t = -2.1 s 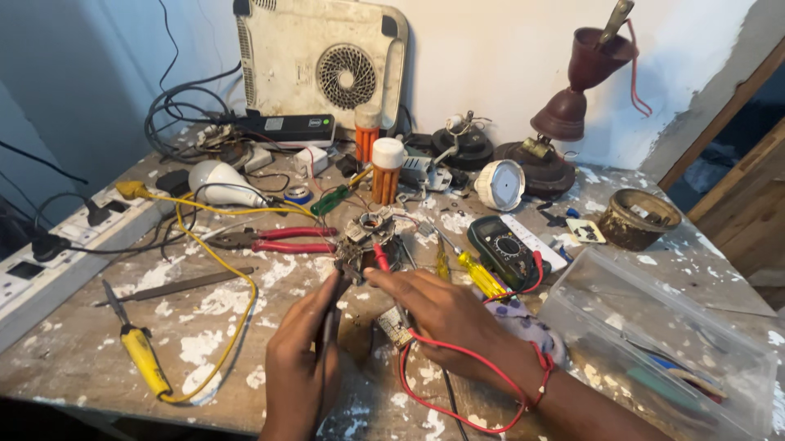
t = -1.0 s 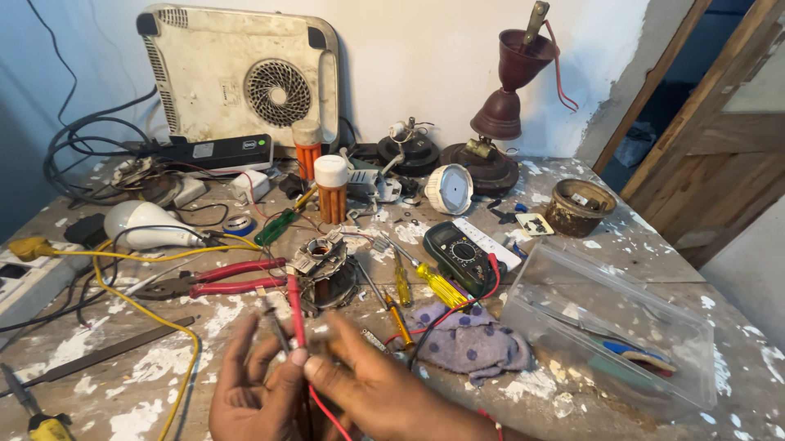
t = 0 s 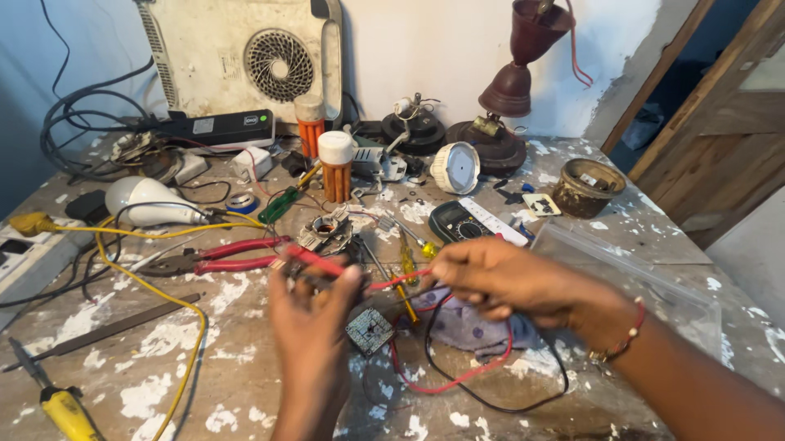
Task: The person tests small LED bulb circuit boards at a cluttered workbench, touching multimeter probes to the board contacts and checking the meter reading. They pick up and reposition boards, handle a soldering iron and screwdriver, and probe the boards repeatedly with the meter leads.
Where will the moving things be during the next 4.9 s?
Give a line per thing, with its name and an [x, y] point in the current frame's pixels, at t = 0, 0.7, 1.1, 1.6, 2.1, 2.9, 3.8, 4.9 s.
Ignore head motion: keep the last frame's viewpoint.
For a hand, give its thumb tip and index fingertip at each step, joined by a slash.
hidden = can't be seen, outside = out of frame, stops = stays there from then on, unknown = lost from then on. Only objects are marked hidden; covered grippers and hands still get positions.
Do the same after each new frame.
red multimeter probe: [316, 261] [404, 193] [413, 201] [415, 207] stops
black multimeter probe: [313, 274] [388, 197] [397, 199] [410, 212] stops
small translucent yellow screwdriver: [407, 258] [407, 258] [407, 258] [407, 258] [407, 258] [407, 258] [434, 268] [571, 289]
left hand: [349, 278]/[299, 248] [417, 203]/[403, 202] [410, 200]/[395, 206] [410, 218]/[394, 218] [419, 225]/[399, 235] [375, 238]/[369, 244] [427, 242]/[430, 265] [529, 318]/[538, 266]
right hand: [439, 265]/[426, 290] [472, 249]/[476, 245] [466, 262]/[472, 262] [470, 266]/[474, 259] [472, 260]/[477, 255] [423, 253]/[440, 252] [434, 280]/[440, 284] [597, 302]/[608, 300]

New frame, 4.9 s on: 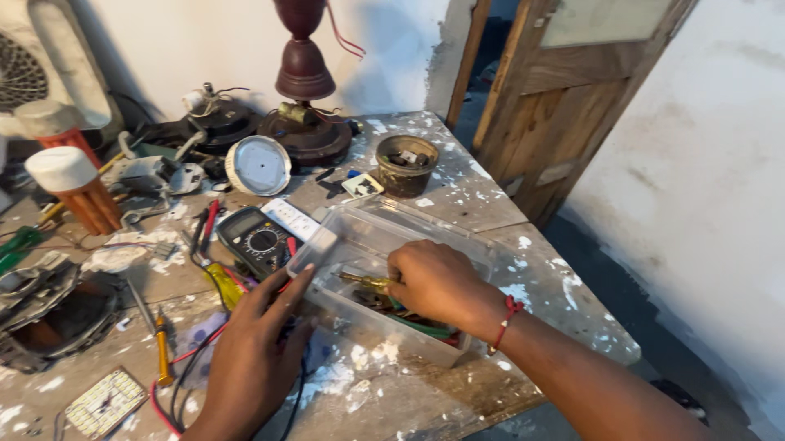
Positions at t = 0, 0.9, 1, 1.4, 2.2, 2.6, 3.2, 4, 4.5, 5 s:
small translucent yellow screwdriver: [368, 282] [356, 293] [356, 293] [356, 293] [356, 293] [356, 293] hidden hidden hidden hidden
thin orange tester screwdriver: [163, 349] [163, 349] [156, 338] [232, 319] [364, 287] [356, 293] [340, 307] stops
left hand: [310, 330]/[308, 269] [35, 358]/[13, 338] [7, 368]/outside [37, 369]/[14, 349] [269, 337]/[260, 292] [91, 354]/[63, 318] outside outside outside outside
right hand: [392, 291]/[405, 286] [159, 354]/[188, 339] [146, 357]/[187, 343] [182, 321]/[211, 314] [380, 299]/[398, 292] [241, 246]/[272, 245] outside outside outside outside

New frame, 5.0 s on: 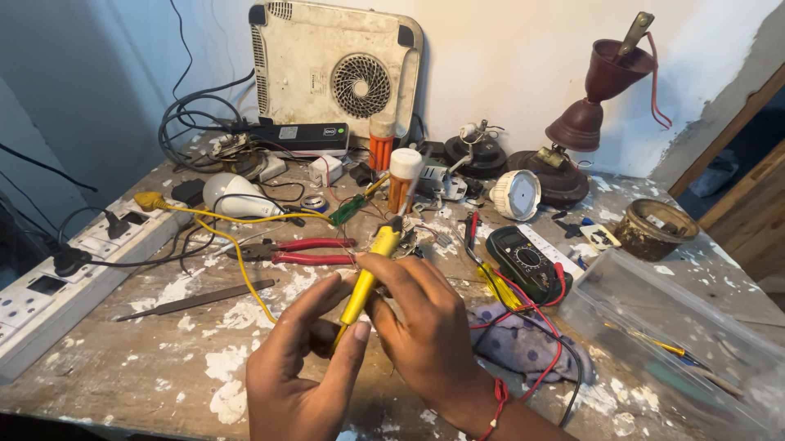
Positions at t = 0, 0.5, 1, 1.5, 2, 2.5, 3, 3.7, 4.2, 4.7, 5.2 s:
yellow soldering iron: [377, 257] [441, 292] [524, 362] [527, 353] [535, 355] [535, 361] [531, 361] stops
left hand: [359, 331]/[329, 282] [339, 323]/[335, 326] [373, 345]/[364, 327] [397, 348]/[389, 327] [410, 347]/[401, 332] stops
right hand: [372, 301]/[366, 256] [425, 320]/[430, 284] [484, 379]/[527, 359] [521, 373]/[543, 349] [557, 364]/[549, 345] [558, 368]/[545, 349] [552, 369]/[541, 350] stops

